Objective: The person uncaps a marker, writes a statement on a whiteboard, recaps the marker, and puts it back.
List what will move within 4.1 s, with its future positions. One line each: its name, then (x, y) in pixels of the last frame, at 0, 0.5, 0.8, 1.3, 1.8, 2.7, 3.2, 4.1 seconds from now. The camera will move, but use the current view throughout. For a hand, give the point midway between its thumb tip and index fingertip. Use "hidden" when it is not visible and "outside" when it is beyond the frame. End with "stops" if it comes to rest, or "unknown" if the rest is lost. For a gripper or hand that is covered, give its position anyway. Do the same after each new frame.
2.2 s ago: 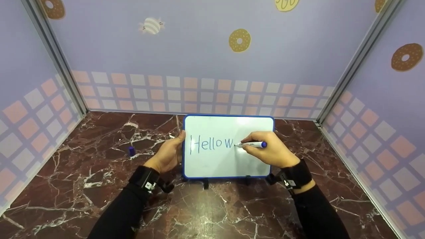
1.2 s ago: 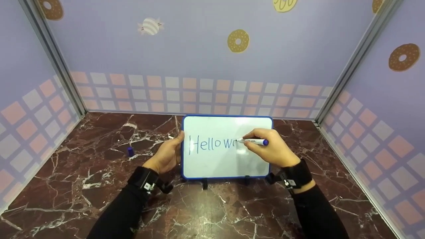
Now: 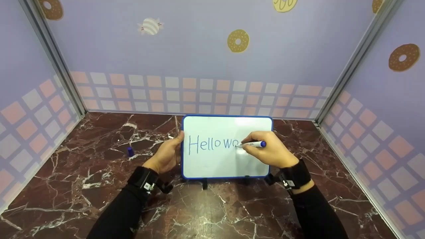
white marker with blue end: (252, 145) (251, 144) (254, 141) (261, 141) (259, 141) (258, 145) (257, 146) (258, 142)
right hand: (240, 144) (238, 144) (241, 140) (249, 140) (247, 140) (246, 145) (246, 146) (247, 141)

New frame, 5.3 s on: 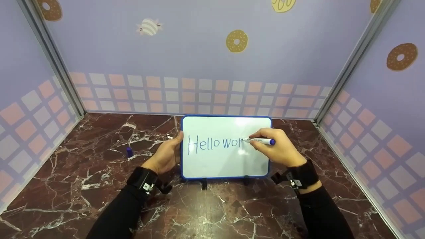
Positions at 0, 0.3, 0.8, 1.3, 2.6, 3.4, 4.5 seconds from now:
white marker with blue end: (260, 141) (260, 141) (261, 141) (261, 139) (263, 141) (262, 144) (269, 139)
right hand: (248, 140) (248, 140) (248, 140) (250, 138) (250, 140) (250, 144) (258, 139)

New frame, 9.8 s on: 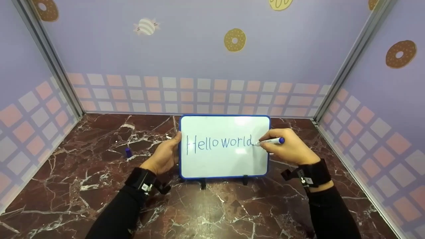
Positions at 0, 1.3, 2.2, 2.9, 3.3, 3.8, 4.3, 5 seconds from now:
white marker with blue end: (270, 142) (276, 135) (274, 137) (274, 140) stops
right hand: (258, 142) (265, 134) (264, 135) (263, 139) stops

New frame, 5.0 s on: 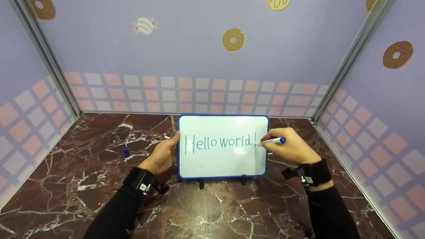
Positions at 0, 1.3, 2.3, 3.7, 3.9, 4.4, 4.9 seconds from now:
white marker with blue end: (271, 141) (271, 140) (265, 138) (253, 139) stops
blue marker cap: (126, 153) (126, 153) hidden hidden hidden (136, 142) (146, 125)
left hand: (183, 131) (182, 133) (163, 125) (128, 146) (127, 148) (135, 140) (148, 122)
right hand: (260, 141) (259, 139) (255, 139) (249, 138) stops

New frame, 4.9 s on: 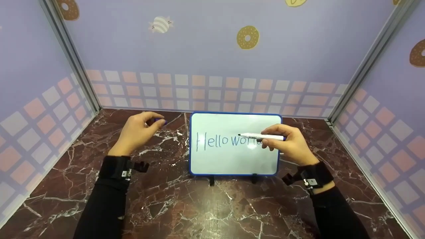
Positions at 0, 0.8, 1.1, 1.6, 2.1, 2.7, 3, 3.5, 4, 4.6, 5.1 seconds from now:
white marker with blue end: (262, 136) (263, 135) (263, 135) (257, 139) (253, 142) (248, 145) (247, 147) stops
blue marker cap: (159, 121) (189, 125) (200, 131) (208, 136) (211, 139) (215, 144) (217, 145) (219, 146) (219, 143) (222, 147) (222, 146)
left hand: (162, 118) (189, 123) (201, 129) (208, 134) (212, 137) (216, 142) (218, 145) (220, 145) (220, 141) (223, 146) (223, 146)
right hand: (260, 136) (262, 135) (261, 134) (257, 139) (252, 143) (249, 145) (248, 146) (244, 146) stops

